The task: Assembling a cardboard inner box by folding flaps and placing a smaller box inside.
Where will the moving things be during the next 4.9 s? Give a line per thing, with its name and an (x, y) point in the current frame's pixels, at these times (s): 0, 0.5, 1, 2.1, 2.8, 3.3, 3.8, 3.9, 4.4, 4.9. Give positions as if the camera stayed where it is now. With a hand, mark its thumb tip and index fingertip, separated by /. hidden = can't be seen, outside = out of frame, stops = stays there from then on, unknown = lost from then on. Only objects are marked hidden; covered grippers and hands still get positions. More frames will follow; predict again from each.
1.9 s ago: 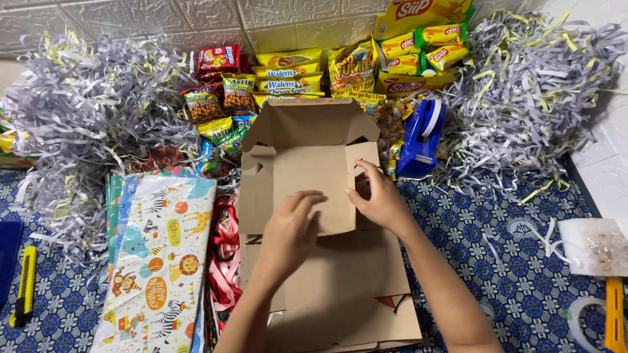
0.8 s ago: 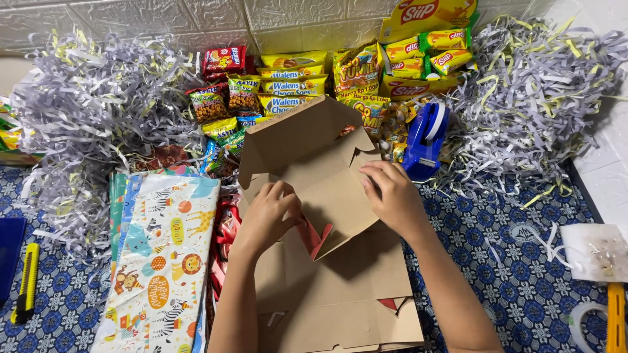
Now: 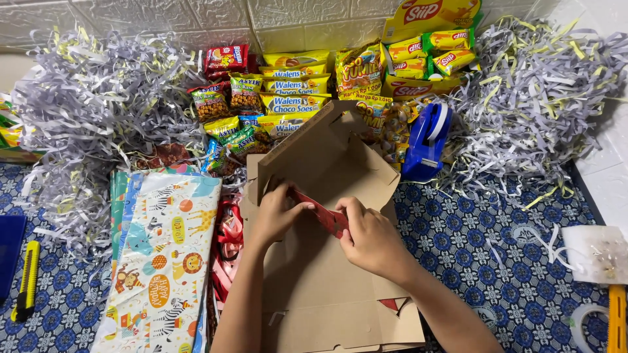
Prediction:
small brown cardboard box with patterned lid and red sides: (331, 174) (331, 175) (330, 175) (332, 175) (331, 174) (331, 174) (329, 174) (330, 175) (323, 178) (315, 178)
left hand: (314, 206)/(298, 193) (310, 199)/(292, 189) (311, 200)/(296, 187) (316, 208)/(305, 188) (314, 210)/(311, 186) (310, 211)/(311, 190) (309, 205)/(312, 190) (315, 211)/(312, 192) (287, 214)/(277, 196) (282, 189)/(274, 185)
right hand: (347, 233)/(339, 210) (347, 233)/(339, 220) (338, 217)/(326, 206) (335, 213)/(332, 200) (329, 222)/(332, 213) (321, 222)/(322, 206) (329, 232)/(327, 226) (330, 228)/(328, 225) (365, 199)/(368, 166) (369, 198)/(357, 164)

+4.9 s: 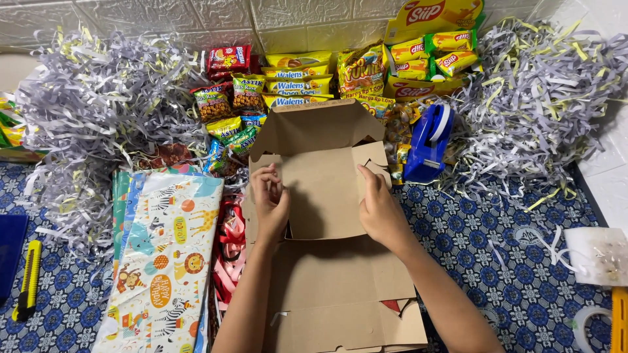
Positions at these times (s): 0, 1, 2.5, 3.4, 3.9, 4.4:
left hand: (284, 190)/(276, 186) (372, 227)/(371, 213) (353, 232)/(354, 230) (356, 228)/(346, 223) (343, 229)/(341, 209) (342, 231)/(344, 218)
right hand: (371, 200)/(359, 166) (381, 167)/(387, 145) (374, 165)/(373, 154) (365, 183)/(360, 187) (357, 183)/(354, 186) (359, 178)/(354, 180)

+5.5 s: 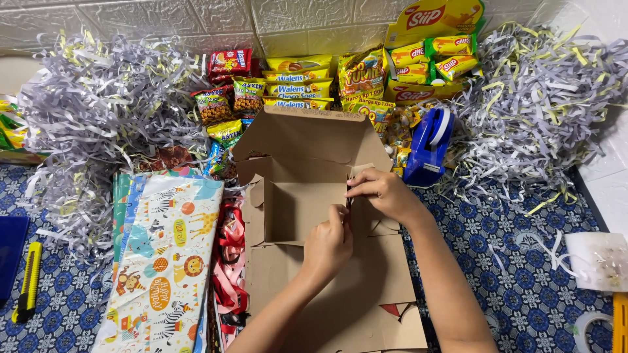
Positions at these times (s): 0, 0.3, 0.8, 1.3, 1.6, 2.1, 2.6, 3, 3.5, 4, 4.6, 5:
small brown cardboard box with patterned lid and red sides: (307, 186) (306, 190) (303, 195) (306, 200) (306, 199) (325, 196) (324, 196) (322, 196) (321, 196) (321, 196) (327, 197) (328, 195)
left hand: (342, 228)/(342, 216) (342, 226)/(342, 216) (352, 220)/(344, 212) (345, 220)/(347, 212) (344, 222)/(347, 213) (288, 194)/(293, 176) (265, 184)/(265, 174) (270, 184)/(273, 163) (268, 183)/(273, 166) (267, 188)/(273, 167) (263, 179)/(241, 178) (280, 190)/(274, 180)
right hand: (360, 190)/(347, 198) (357, 195)/(346, 196) (358, 189)/(350, 172) (353, 184)/(354, 187) (350, 197)/(356, 198) (376, 185)/(371, 184) (375, 185)/(370, 184) (373, 191)/(371, 188) (373, 193)/(367, 170) (360, 186)/(369, 177) (363, 167)/(363, 169) (364, 166)/(366, 171)

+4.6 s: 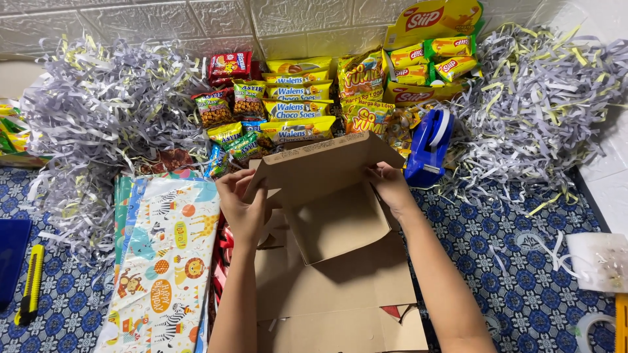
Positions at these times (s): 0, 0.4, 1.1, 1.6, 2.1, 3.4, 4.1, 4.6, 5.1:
small brown cardboard box with patterned lid and red sides: (328, 199) (329, 197) (325, 196) (315, 183) (315, 179) (317, 179) (321, 179) stops
left hand: (264, 182)/(242, 181) (280, 193)/(275, 182) (275, 182)/(277, 182) (260, 176)/(259, 177) (267, 233)/(278, 218) (311, 211)/(302, 210) (316, 219)/(306, 217) (320, 219)/(316, 223) (320, 216)/(320, 227)
right hand: (363, 169)/(364, 171) (365, 168)/(367, 173) (367, 168)/(370, 173) (355, 185)/(353, 170) (363, 181)/(357, 171) (342, 224)/(338, 217) (350, 222)/(344, 228) stops

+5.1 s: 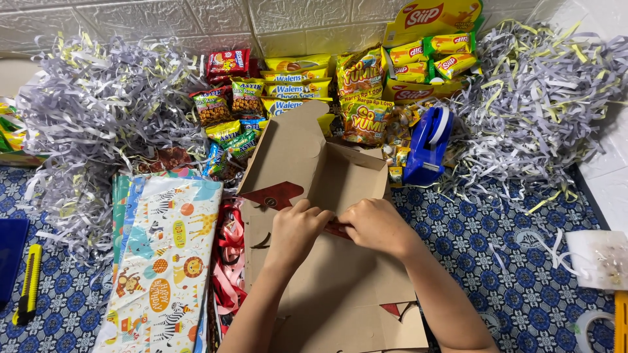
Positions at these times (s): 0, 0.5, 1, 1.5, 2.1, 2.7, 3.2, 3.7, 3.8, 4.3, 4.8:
small brown cardboard box with patterned lid and red sides: (322, 179) (320, 179) (316, 182) (318, 179) (326, 182) (329, 190) (330, 201) (328, 201) (327, 195) (325, 190) (326, 188)
left hand: (318, 215)/(319, 226) (317, 226)/(312, 232) (307, 230)/(290, 231) (286, 194)/(266, 176) (284, 193)/(268, 165) (287, 196)/(278, 171) (238, 218)/(261, 179) (308, 254)/(324, 203) (308, 242)/(322, 199) (322, 232)/(317, 194) (308, 203)/(319, 198)
right hand: (350, 225)/(343, 227) (352, 198)/(347, 187) (373, 186)/(362, 173) (365, 205)/(365, 197) (378, 163)/(406, 143) (388, 172)/(386, 147) (389, 189)/(366, 178) (370, 233)/(350, 205) (366, 226)/(349, 203) (360, 212)/(353, 204) (361, 206)/(343, 200)

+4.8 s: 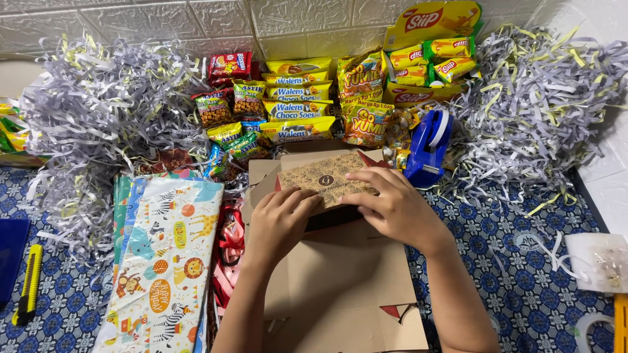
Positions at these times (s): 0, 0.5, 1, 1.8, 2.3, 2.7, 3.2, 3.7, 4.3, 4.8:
left hand: (308, 204)/(319, 200) (313, 233)/(315, 215) (307, 222)/(308, 212) (325, 216)/(317, 203) (320, 214)/(314, 200) (321, 218)/(309, 191) (318, 219)/(292, 169) (321, 217)/(318, 200) (321, 211)/(317, 202) (317, 209)/(282, 164)
right hand: (361, 207)/(344, 201) (366, 219)/(345, 211) (367, 218)/(347, 213) (361, 204)/(347, 198) (356, 210)/(351, 199) (357, 197)/(355, 197) (368, 184)/(355, 163) (344, 211)/(347, 188) (341, 208)/(346, 190) (342, 206)/(364, 156)

